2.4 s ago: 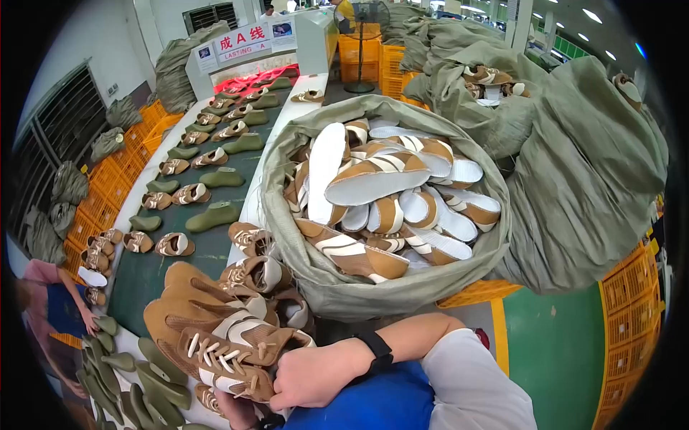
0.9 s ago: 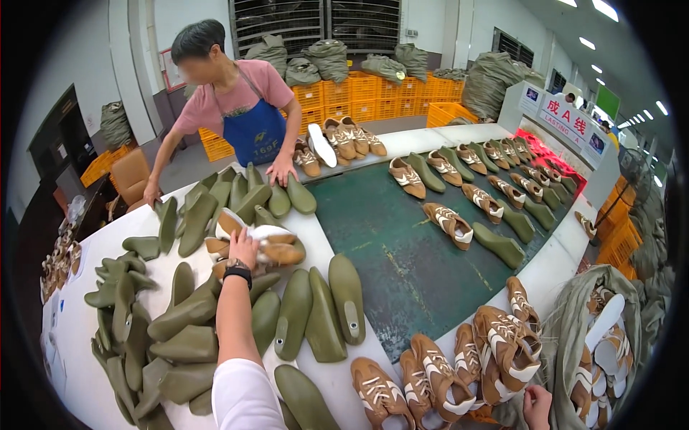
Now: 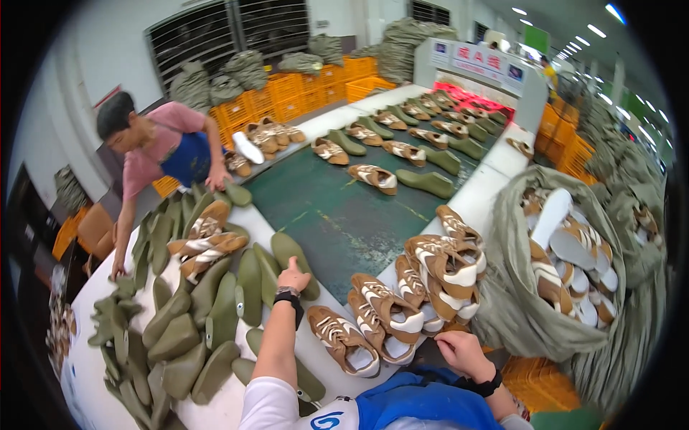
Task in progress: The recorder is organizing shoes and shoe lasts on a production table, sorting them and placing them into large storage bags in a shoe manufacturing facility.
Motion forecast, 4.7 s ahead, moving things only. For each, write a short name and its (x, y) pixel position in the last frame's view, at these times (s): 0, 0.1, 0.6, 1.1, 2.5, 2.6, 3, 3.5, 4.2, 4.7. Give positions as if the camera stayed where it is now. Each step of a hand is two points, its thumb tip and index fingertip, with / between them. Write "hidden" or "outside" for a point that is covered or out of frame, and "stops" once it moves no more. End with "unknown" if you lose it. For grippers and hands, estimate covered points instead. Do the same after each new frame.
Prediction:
green shoe last: (294, 263) (300, 265) (303, 263) (358, 228) (395, 196) stops
brown sneaker upper: (439, 274) (439, 274) (439, 274) (439, 274) (438, 259) (436, 259) (360, 240) (391, 275) (401, 276) (394, 265)
left hand: (306, 275)/(294, 257) (312, 278)/(300, 258) (309, 268)/(297, 255) (370, 232)/(358, 224) (390, 335)/(378, 308) (399, 334)/(388, 308) (373, 278)/(354, 257) (385, 286)/(377, 266) (390, 290)/(398, 272) (384, 285)/(393, 271)
right hand: (440, 344)/(439, 340) (439, 335)/(437, 332) (477, 287)/(475, 282) (489, 288)/(489, 283) (457, 291)/(454, 272) (454, 271)/(450, 251) (406, 293)/(406, 279) (403, 283)/(395, 269) (415, 282)/(410, 276) (419, 263)/(421, 250)

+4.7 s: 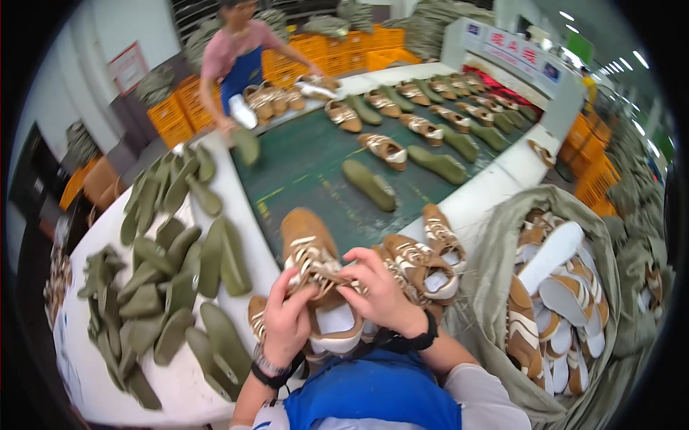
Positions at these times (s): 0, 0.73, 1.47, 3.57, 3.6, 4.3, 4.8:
brown sneaker upper: (321, 279) (335, 189) (344, 169) stops
green shoe last: (226, 341) (226, 341) (222, 336) (323, 209) stops
brown sneaker upper: (325, 299) (325, 299) (325, 299) (303, 265) (302, 264) (294, 292) (292, 276)
left hand: (302, 301)/(312, 289) (267, 331)/(258, 317) (245, 363)/(216, 351) (325, 325)/(310, 316) (325, 325)/(311, 315) (285, 302)/(277, 290) (285, 305)/(296, 292)
right hand: (343, 288)/(344, 275) (359, 197)/(353, 192) (335, 227)/(324, 221) (320, 283)/(311, 251) (320, 286)/(311, 252) (315, 297)/(301, 293) (323, 284)/(311, 277)

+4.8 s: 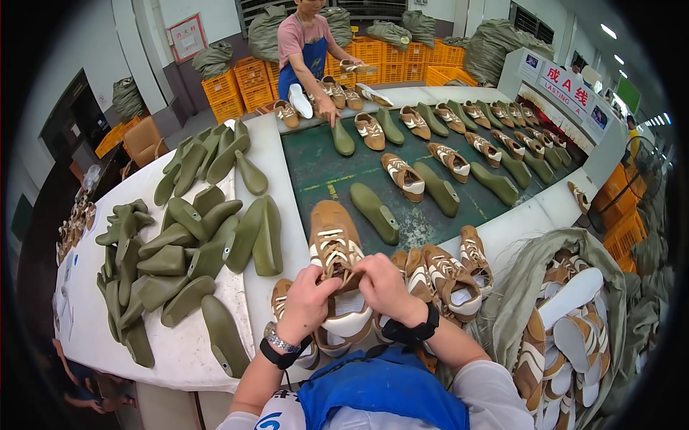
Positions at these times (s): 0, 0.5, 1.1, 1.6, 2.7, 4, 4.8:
brown sneaker upper: (339, 263) (315, 258) (346, 198) (363, 188) stops
green shoe last: (225, 335) (225, 335) (227, 337) (225, 335) (317, 224) (334, 219) (334, 219)
brown sneaker upper: (333, 310) (333, 310) (333, 310) (333, 310) (331, 305) (327, 305) (297, 220)
brown sneaker upper: (285, 312) (285, 312) (285, 312) (285, 312) (285, 312) (285, 312) (321, 319)
left hand: (323, 290)/(337, 280) (306, 266)/(299, 244) (226, 342)/(207, 328) (221, 348)/(217, 335) (326, 345)/(325, 328) (298, 308)/(286, 291) (304, 340)/(302, 327)
right hand: (365, 277)/(356, 268) (334, 307)/(327, 288) (354, 219)/(349, 208) (372, 267)/(360, 258) (325, 240)/(334, 226) (329, 339)/(328, 324) (304, 237)/(312, 227)

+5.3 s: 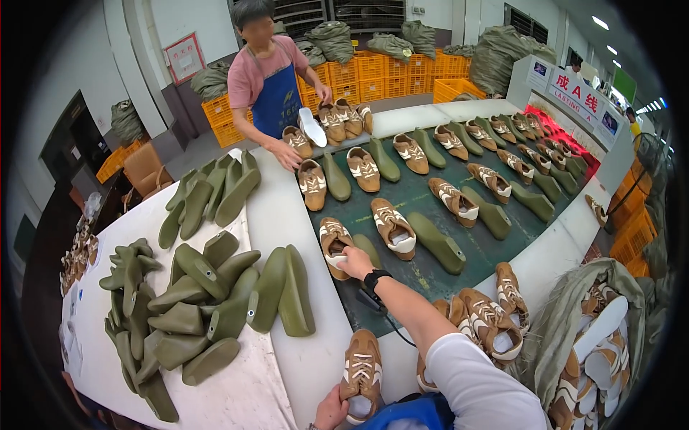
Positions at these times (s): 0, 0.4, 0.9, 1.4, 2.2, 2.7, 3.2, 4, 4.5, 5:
green shoe last: (367, 253) (371, 257) (434, 306) stops
brown sneaker upper: (336, 247) (359, 249) stops
brown sneaker upper: (361, 375) (360, 373) (376, 368) (389, 361) (409, 377) hidden hidden hidden (396, 395) hidden
brown sneaker upper: hidden hidden (561, 395) (563, 383) (506, 353) (428, 378) (438, 390) stops
brown sneaker upper: hidden hidden (603, 365) (603, 365) (603, 365) (603, 365) (605, 368) (483, 356) (325, 344) (354, 365)
left hand: (346, 400)/(343, 385) (342, 397)/(339, 384) (354, 390)/(354, 364) (370, 378)/(370, 355) (393, 387)/(393, 368) (366, 382)/(362, 372) (370, 388)/(370, 374) (418, 394)/(425, 358) (321, 379)/(287, 353) (366, 413)/(365, 390)
right hand: (338, 265)/(343, 255) (371, 275)/(371, 266) (410, 345)/(403, 328) (547, 422)/(569, 402) (503, 390)/(515, 356) (442, 391)/(447, 376) (597, 363)/(605, 354) (539, 334)/(531, 320) (564, 366)/(566, 357) (577, 352)/(592, 350)

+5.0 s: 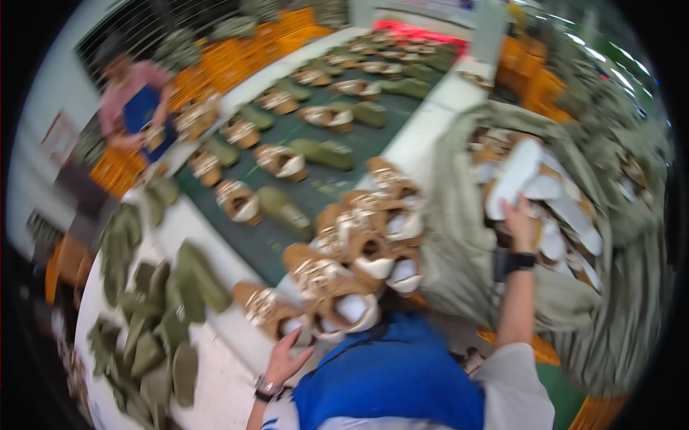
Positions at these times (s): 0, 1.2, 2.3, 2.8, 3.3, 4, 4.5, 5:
brown sneaker upper: (514, 177) (393, 208) (397, 226) stops
brown sneaker upper: hidden (524, 178) (492, 178) (553, 149) (345, 268) stops
brown sneaker upper: hidden hidden hidden hidden (514, 196) (515, 192) (465, 206) (340, 253)
left hand: (312, 351)/(299, 330) (340, 315)/(339, 285) (334, 312)/(333, 286) (340, 316)/(339, 288) (332, 316)/(331, 289) (321, 314)/(322, 290) (351, 285)/(328, 225) (304, 314)/(311, 281)
right hand: (502, 202)/(521, 194) (393, 248)/(387, 232) (510, 189)/(520, 177) (562, 191)/(582, 165) (365, 318)/(353, 311) (510, 217)/(510, 212) (546, 174)/(528, 165) (475, 194)/(474, 180)

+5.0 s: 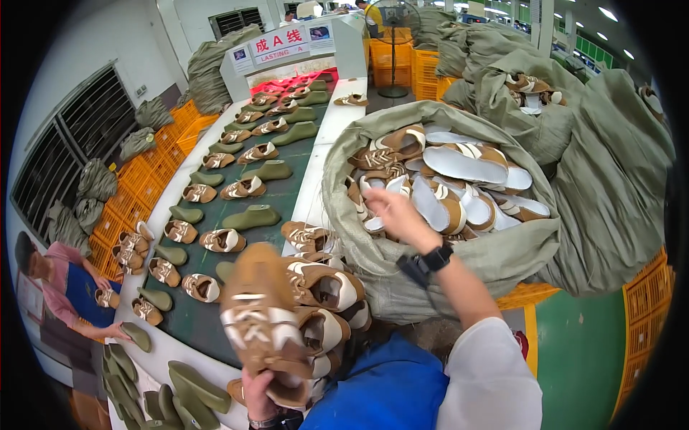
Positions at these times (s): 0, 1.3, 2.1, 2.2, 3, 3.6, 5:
brown sneaker upper: (319, 328) (319, 328) (319, 328) (319, 328) (282, 354) (274, 371) (155, 362)
brown sneaker upper: (265, 319) (227, 340) (216, 382) (216, 383) (195, 367) (194, 382) (132, 362)
brown sneaker upper: (364, 202) (357, 213) (308, 281) stops
left hand: (268, 375)/(266, 348) (239, 387)/(238, 365) (241, 402)/(240, 390) (240, 404)/(238, 391) (206, 395)/(209, 376) (205, 398)/(206, 389) (151, 374)/(139, 368)
right hand: (369, 213)/(364, 202) (381, 175)/(359, 179) (318, 268)/(305, 257) (326, 272)/(310, 260) (339, 377)/(328, 372) (308, 390)/(301, 376) (269, 399)/(254, 390)

